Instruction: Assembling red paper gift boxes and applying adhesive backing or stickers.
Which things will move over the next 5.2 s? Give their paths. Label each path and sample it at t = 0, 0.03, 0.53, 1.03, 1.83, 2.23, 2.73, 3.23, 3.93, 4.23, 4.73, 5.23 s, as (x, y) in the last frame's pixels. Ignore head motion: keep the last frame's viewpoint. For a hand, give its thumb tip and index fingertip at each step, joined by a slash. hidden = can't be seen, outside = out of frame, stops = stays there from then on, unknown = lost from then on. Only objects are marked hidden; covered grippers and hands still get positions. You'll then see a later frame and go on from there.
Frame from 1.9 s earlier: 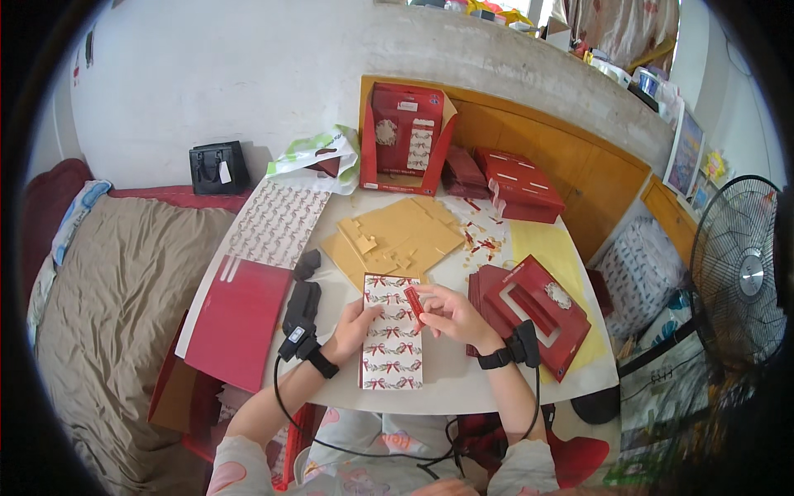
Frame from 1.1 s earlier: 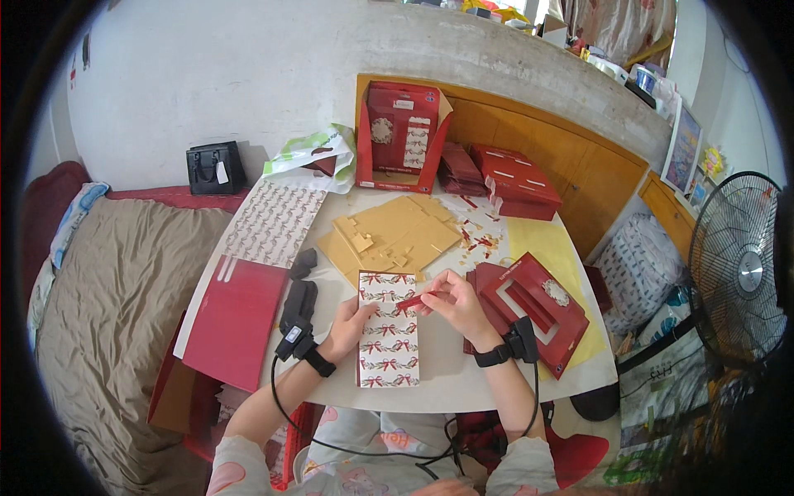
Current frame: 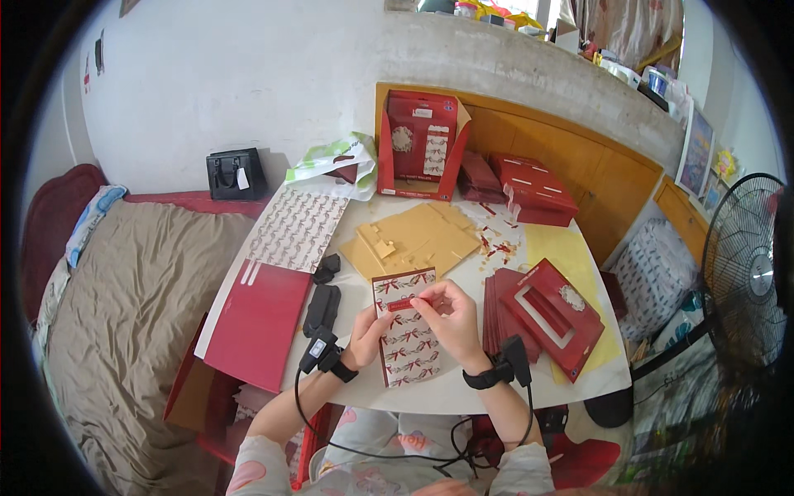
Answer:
white bow-patterned money wallet: (407, 329) (407, 329) (402, 333) (406, 329) (512, 378) (630, 350) (605, 360) (537, 381) (530, 367) (513, 376) (513, 376) (488, 366)
small red paper strip: (401, 304) (401, 304) (398, 309) (407, 324) (540, 379) (644, 376) (624, 385) (567, 389) (563, 360) (541, 360) (540, 355) (520, 357)
red windowed gift box with wreath card: (552, 315) (552, 315) (552, 315) (552, 315) (552, 315) (553, 315) (482, 328) (431, 348) (422, 348) (422, 350) (425, 359) (412, 355)
left hand: (388, 315)/(402, 305) (387, 315)/(402, 304) (399, 314)/(404, 309) (410, 332)/(412, 324) (499, 375)/(484, 363) (525, 339)/(538, 317) (450, 368)/(459, 348) (404, 386)/(414, 364) (416, 350)/(436, 331) (419, 362)/(440, 342) (428, 373)/(448, 353) (415, 359)/(430, 335)
right hand: (412, 302)/(423, 298) (412, 302)/(423, 298) (405, 311)/(411, 292) (416, 323)/(419, 301) (534, 383)/(538, 376) (646, 372)/(647, 364) (626, 381)/(632, 367) (563, 385)/(566, 370) (558, 358)/(556, 340) (536, 362)/(530, 343) (536, 356)/(528, 330) (515, 355)/(512, 342)

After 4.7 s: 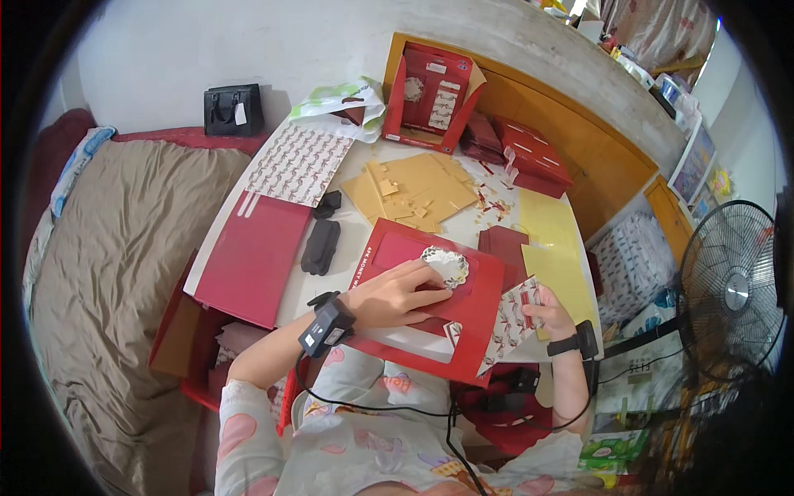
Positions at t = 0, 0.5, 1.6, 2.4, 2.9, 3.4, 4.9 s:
white bow-patterned money wallet: (499, 327) (476, 314) (452, 285) (426, 281) (427, 287) (421, 282) (431, 252)
small red paper strip: (526, 310) (507, 310) (495, 288) (475, 295) (461, 299) (458, 287) (462, 236)
red windowed gift box with wreath card: (426, 298) (408, 295) (431, 239) (440, 239) (447, 242) (434, 239) (427, 206)
left hand: (425, 313)/(447, 294) (409, 300)/(426, 278) (365, 239)/(360, 211) (395, 269)/(373, 209) (400, 271)/(380, 211) (393, 266)/(368, 217) (373, 260)/(353, 227)
right hand: (523, 311)/(516, 285) (503, 307)/(500, 295) (494, 290)/(497, 269) (493, 277)/(471, 263) (469, 299)/(466, 268) (470, 281)/(475, 259) (480, 250)/(490, 229)

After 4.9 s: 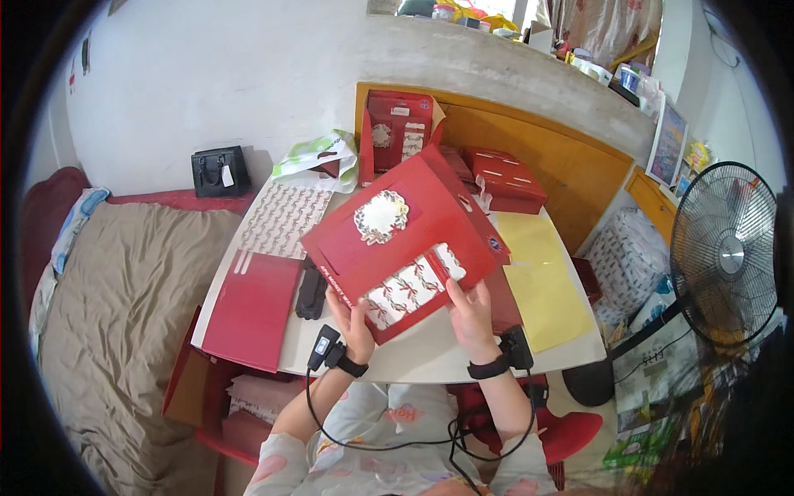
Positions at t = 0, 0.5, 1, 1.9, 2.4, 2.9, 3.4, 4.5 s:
white bow-patterned money wallet: (412, 286) (441, 314) hidden hidden hidden hidden hidden hidden
red windowed gift box with wreath card: (401, 246) (412, 297) (431, 305) (419, 295) (444, 309) (420, 292) (415, 291) (414, 289)
left hand: (361, 301)/(340, 273) (357, 303)/(328, 281) (372, 337)/(352, 324) (392, 322)/(371, 314) (415, 347)/(392, 343) (395, 320)/(376, 307) (398, 316)/(388, 294) (391, 311)/(379, 297)
right hand: (456, 278)/(464, 257) (464, 292)/(484, 267) (484, 304)/(500, 279) (468, 278)/(467, 275) (503, 275)/(501, 275) (427, 300)/(436, 297) (415, 291)/(417, 289) (443, 289)/(437, 273)

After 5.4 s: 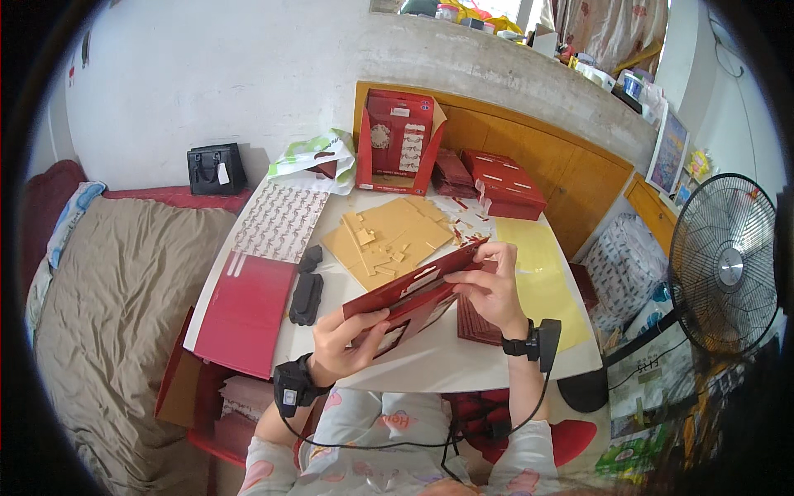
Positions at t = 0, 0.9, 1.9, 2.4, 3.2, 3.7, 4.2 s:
left hand: (382, 321)/(385, 311) (359, 307)/(353, 307) (360, 315)/(344, 305) (355, 303)/(351, 306) (368, 322)/(365, 305) (368, 325)/(363, 304) (368, 329)/(364, 306)
right hand: (452, 289)/(451, 279) (466, 289)/(465, 286) (470, 281)/(467, 283) (473, 282)/(478, 281) (464, 293)/(465, 285) (463, 298)/(462, 285) (462, 300)/(457, 284)

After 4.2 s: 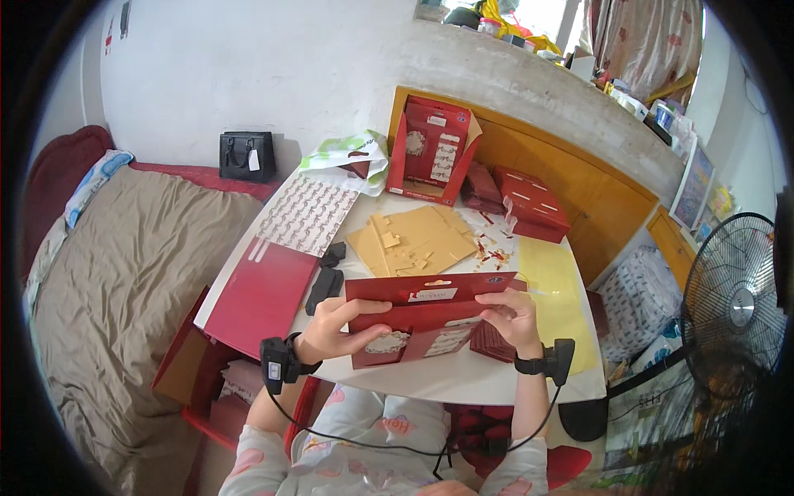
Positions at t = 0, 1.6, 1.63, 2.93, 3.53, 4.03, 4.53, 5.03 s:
red windowed gift box with wreath card: (424, 319) (444, 317) (444, 317) (445, 337) (440, 331) (434, 334) (437, 335) (443, 331)
left hand: (386, 330)/(386, 306) (374, 326)/(384, 307) (371, 326)/(381, 308) (384, 331)/(390, 318) (385, 327)/(389, 313) (381, 330)/(384, 315) (380, 332)/(382, 325) (364, 334)/(358, 321)
right hand: (481, 313)/(478, 297) (480, 322)/(502, 303) (479, 325)/(502, 307) (469, 329)/(467, 318) (465, 328)/(463, 320) (415, 333)/(413, 316) (456, 327)/(461, 319) (491, 323)/(498, 317)

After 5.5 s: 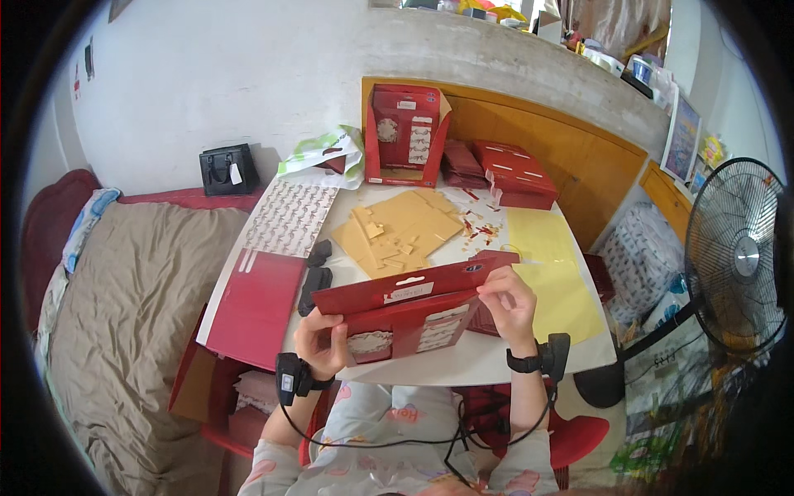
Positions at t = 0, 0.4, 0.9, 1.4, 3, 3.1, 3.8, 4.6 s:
white bow-patterned money wallet: (443, 329) (442, 328) (453, 251) (436, 74) (420, 146) stops
small red paper strip: hidden hidden hidden (443, 63) (421, 131) stops
red windowed gift box with wreath card: (407, 314) (405, 315) (406, 217) (415, 49) (403, 136) stops
flat red box with white slots: (516, 170) (516, 170) (516, 170) (516, 170) (516, 171) (516, 171) (410, 245) (399, 264)
left hand: (340, 323)/(329, 315) (354, 335)/(336, 301) (358, 288)/(328, 253) (356, 295)/(340, 264) (353, 295)/(348, 270) (353, 294)/(348, 269) (312, 234)/(363, 232) (347, 260)/(351, 255)
right hand: (477, 295)/(480, 291) (470, 283)/(491, 240) (452, 187)/(461, 175) (436, 25)/(445, 20) (498, 195)/(510, 181) (500, 195)/(510, 182) (495, 267)/(473, 255) (468, 261)/(463, 248)

